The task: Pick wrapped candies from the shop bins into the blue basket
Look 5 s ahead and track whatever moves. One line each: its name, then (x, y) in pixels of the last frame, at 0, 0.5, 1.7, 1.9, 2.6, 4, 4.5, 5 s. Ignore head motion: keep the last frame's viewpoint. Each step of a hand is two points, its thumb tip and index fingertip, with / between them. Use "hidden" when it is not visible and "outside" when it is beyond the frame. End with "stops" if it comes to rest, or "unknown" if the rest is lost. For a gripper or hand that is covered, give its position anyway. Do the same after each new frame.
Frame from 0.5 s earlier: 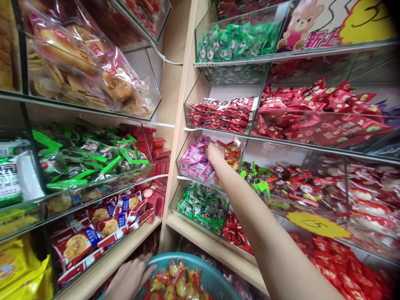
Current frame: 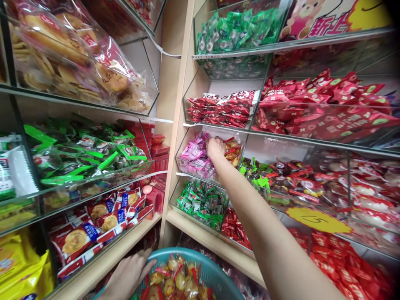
blue plastic basket: (174, 282) outside outside outside (178, 279) (177, 277) (179, 278) outside
gold candy in red-edged wrapper: hidden (210, 145) (204, 281) hidden hidden hidden hidden hidden
left hand: (151, 272)/(157, 257) (152, 260)/(152, 252) (153, 261)/(152, 253) (151, 261)/(151, 252) (146, 272)/(155, 259) (144, 279)/(156, 261) (143, 280)/(157, 262) unknown
right hand: (211, 141)/(210, 143) (211, 143)/(212, 147) (209, 281)/(211, 281) (208, 282)/(208, 281) (212, 144)/(208, 143) (205, 145)/(207, 144) (210, 138)/(210, 141) (215, 136)/(214, 139)

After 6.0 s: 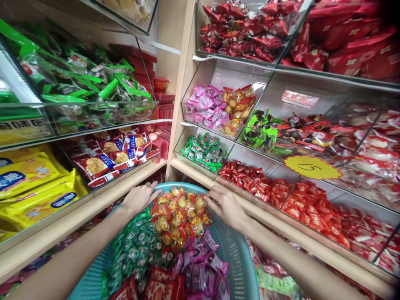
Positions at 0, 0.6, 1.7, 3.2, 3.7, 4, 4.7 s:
blue plastic basket: (168, 254) (166, 255) (162, 252) (160, 255) (159, 256) (160, 254) (162, 251)
left hand: (160, 191)/(157, 183) (159, 191)/(156, 183) (166, 186)/(159, 183) stops
right hand: (206, 199)/(204, 203) (199, 211)/(201, 216) (200, 217)/(204, 217) (198, 282)/(195, 263) (191, 238)/(186, 222) (195, 236)/(186, 219) (196, 223)/(194, 223)

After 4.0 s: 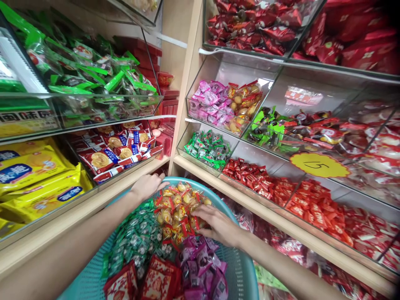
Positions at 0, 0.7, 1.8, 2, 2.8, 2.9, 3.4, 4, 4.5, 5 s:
blue plastic basket: (164, 248) (165, 245) (175, 214) (176, 210) (174, 223) (173, 230) (164, 251) stops
gold candy in red-edged wrapper: hidden hidden hidden (233, 81) (233, 86) (234, 88) (189, 236) (181, 245) (210, 204) hidden
right hand: (198, 232)/(189, 215) (199, 219)/(198, 218) (211, 151)/(210, 144) (232, 97)/(231, 97) (238, 91)/(242, 92) (239, 89)/(243, 91) (189, 246)/(182, 231) (185, 260)/(173, 237) (209, 214)/(202, 197) (187, 229)/(176, 221)

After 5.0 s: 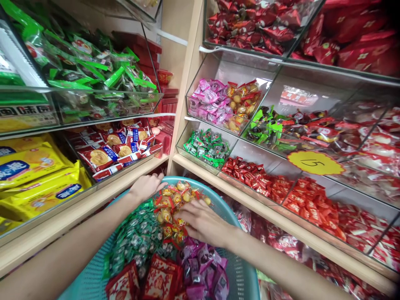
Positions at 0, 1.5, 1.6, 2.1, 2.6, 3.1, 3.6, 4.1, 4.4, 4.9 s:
blue plastic basket: (164, 248) (176, 210) (176, 208) (176, 207) (174, 215) (170, 240) (166, 248) (171, 233) (171, 218) (175, 214)
pink wrapped candy: hidden hidden (213, 91) (209, 93) (213, 90) (199, 165) hidden hidden hidden hidden
right hand: (187, 227)/(176, 219) (218, 88)/(217, 87) (212, 87)/(214, 86) (207, 95)/(211, 89) (212, 90)/(213, 88) (204, 170)/(201, 161) (184, 257)/(183, 245) (172, 267)/(178, 253) (169, 231)/(179, 218) (200, 96)/(200, 95)

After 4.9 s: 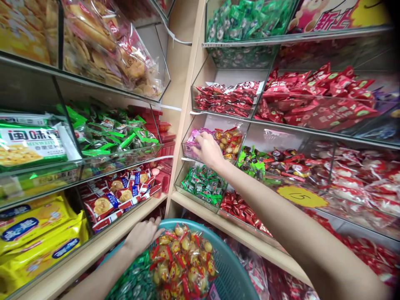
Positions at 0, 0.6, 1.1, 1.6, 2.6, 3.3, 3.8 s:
blue plastic basket: (176, 268) outside outside (170, 286) (178, 261) outside outside
pink wrapped candy: (196, 142) (213, 150) (206, 285) hidden hidden hidden hidden
pink wrapped candy: hidden hidden hidden hidden (196, 135) (194, 250) (219, 299)
right hand: (195, 145)/(195, 143) (210, 153)/(205, 154) (210, 278)/(210, 285) (204, 287)/(204, 283) (196, 139)/(196, 129) (198, 265)/(187, 245) outside

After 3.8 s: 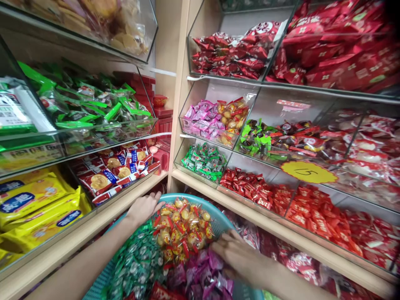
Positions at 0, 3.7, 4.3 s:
blue plastic basket: (172, 258) (171, 212) (171, 233)
left hand: (163, 201)/(160, 193) (174, 189)/(177, 197) (160, 201)/(163, 193)
right hand: (224, 272)/(215, 258) (211, 124)/(210, 115) (212, 120)/(212, 118)

